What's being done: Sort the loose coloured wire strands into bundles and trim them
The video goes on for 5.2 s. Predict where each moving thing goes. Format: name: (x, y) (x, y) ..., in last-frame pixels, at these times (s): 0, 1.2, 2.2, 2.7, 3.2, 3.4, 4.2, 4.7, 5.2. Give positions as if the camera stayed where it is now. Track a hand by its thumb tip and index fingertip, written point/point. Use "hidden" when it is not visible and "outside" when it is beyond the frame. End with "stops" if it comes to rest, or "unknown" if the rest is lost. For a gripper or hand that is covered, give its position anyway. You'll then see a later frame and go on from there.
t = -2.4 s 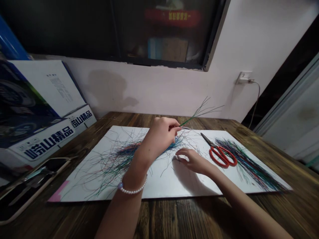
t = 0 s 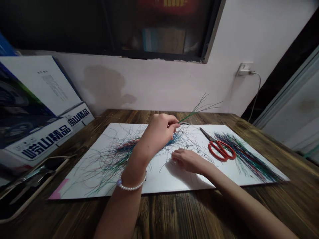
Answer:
bundle of green wire strands: (180, 121) (178, 122) (194, 120) (205, 129) (210, 125) (213, 124) (220, 122) (217, 124) (216, 125)
short dark wire tie: hidden (174, 161) (212, 145) hidden hidden hidden hidden hidden (214, 137)
left hand: (179, 126)/(180, 132) (178, 125)/(178, 131) (192, 126)/(192, 134) (201, 130)/(202, 141) (206, 130)/(210, 128) (205, 132)/(211, 125) (213, 132)/(221, 124) (213, 130)/(220, 125) (212, 130)/(216, 127)
right hand: (179, 161)/(176, 164) (182, 163)/(178, 161) (213, 135)/(224, 133) (206, 130)/(207, 126) (212, 126)/(211, 125) (214, 125)/(213, 124) (221, 128)/(219, 122) (218, 128)/(222, 118) (220, 127)/(226, 120)

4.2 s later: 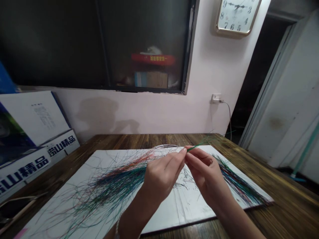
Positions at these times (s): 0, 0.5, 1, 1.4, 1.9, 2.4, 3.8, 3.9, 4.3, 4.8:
bundle of green wire strands: (187, 151) (186, 152) (186, 153) (185, 153) (183, 156) (186, 164) (179, 150) (184, 152) (187, 156) (190, 161)
left hand: (183, 159)/(187, 152) (183, 157)/(188, 153) (183, 157)/(186, 154) (183, 158)/(186, 155) (183, 158)/(185, 160) (185, 165)/(183, 168) (177, 157)/(179, 158) (179, 159)/(181, 160) (183, 163)/(185, 166) (185, 167)/(188, 170)
right hand: (187, 155)/(187, 150) (187, 155)/(191, 146) (188, 154)/(194, 148) (186, 155)/(190, 149) (185, 158)/(185, 156) (189, 164)/(188, 163) (195, 163)/(186, 158) (194, 160)/(187, 154) (193, 158)/(187, 159) (195, 159)/(192, 163)

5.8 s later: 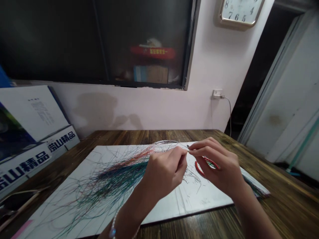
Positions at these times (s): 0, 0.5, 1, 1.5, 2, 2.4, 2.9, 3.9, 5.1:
bundle of green wire strands: (188, 151) (194, 155) (192, 155) (184, 153) (178, 154) (177, 154) (182, 152) (189, 155) (190, 156)
left hand: (184, 157)/(188, 159) (188, 162)/(193, 158) (187, 159)/(191, 159) (182, 154)/(184, 158) (180, 155)/(180, 159) (177, 156)/(178, 159) (177, 154)/(178, 154) (183, 159)/(188, 156) (188, 158)/(192, 158)
right hand: (198, 155)/(192, 159) (198, 155)/(195, 156) (199, 153)/(194, 158) (195, 153)/(185, 155) (188, 153)/(179, 154) (188, 153)/(179, 155) (185, 152)/(183, 155) (195, 156)/(191, 160) (195, 159)/(193, 161)

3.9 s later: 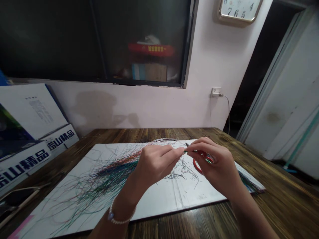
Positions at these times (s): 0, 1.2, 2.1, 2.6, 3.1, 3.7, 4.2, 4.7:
left hand: (179, 155)/(184, 152) (183, 155)/(187, 155) (182, 157)/(186, 159) (184, 154)/(186, 158) (185, 152)/(184, 159) (187, 154)/(185, 162) (185, 155)/(180, 164) (181, 149)/(177, 158)
right hand: (191, 152)/(187, 156) (190, 156)/(188, 157) (190, 156)/(188, 158) (191, 157)/(188, 155) (191, 155)/(186, 155) (191, 154)/(189, 157) (192, 156)/(188, 160) (202, 151)/(191, 150)

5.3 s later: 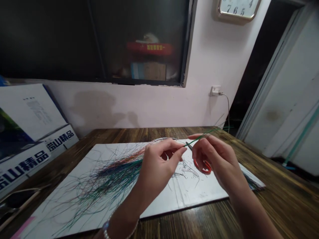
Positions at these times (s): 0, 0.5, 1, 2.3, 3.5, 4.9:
bundle of green wire strands: (188, 144) (195, 156) (199, 157) (211, 163) (191, 184) (182, 174)
left hand: (187, 149)/(187, 152) (193, 160)/(195, 161) (193, 171)/(191, 171) (198, 189)/(191, 184) (206, 190)/(205, 190) (191, 154)/(189, 159)
right hand: (201, 141)/(191, 140) (201, 147)/(198, 161) (219, 135)/(215, 150) (254, 141)/(248, 162) (200, 160)/(200, 154) (189, 151)/(193, 153)

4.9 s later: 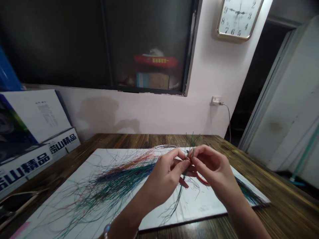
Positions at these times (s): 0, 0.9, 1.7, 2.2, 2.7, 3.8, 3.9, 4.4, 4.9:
bundle of green wire strands: (182, 183) (183, 181) (196, 179) (194, 182) (183, 172) (183, 169) (183, 169) (186, 166) (190, 165)
left hand: (192, 162)/(190, 167) (190, 161)/(189, 164) (178, 147)/(177, 150) (167, 139)/(166, 140) (162, 137)/(162, 138) (193, 162)/(197, 172) (192, 162)/(197, 172) (195, 165)/(200, 176) (191, 160)/(190, 158)
right hand: (190, 159)/(194, 161) (193, 155)/(197, 158) (204, 148)/(199, 146) (209, 147)/(212, 146) (213, 145)/(212, 143) (197, 150)/(194, 150) (196, 151)/(193, 151) (194, 153)/(194, 154) (190, 157)/(190, 159)

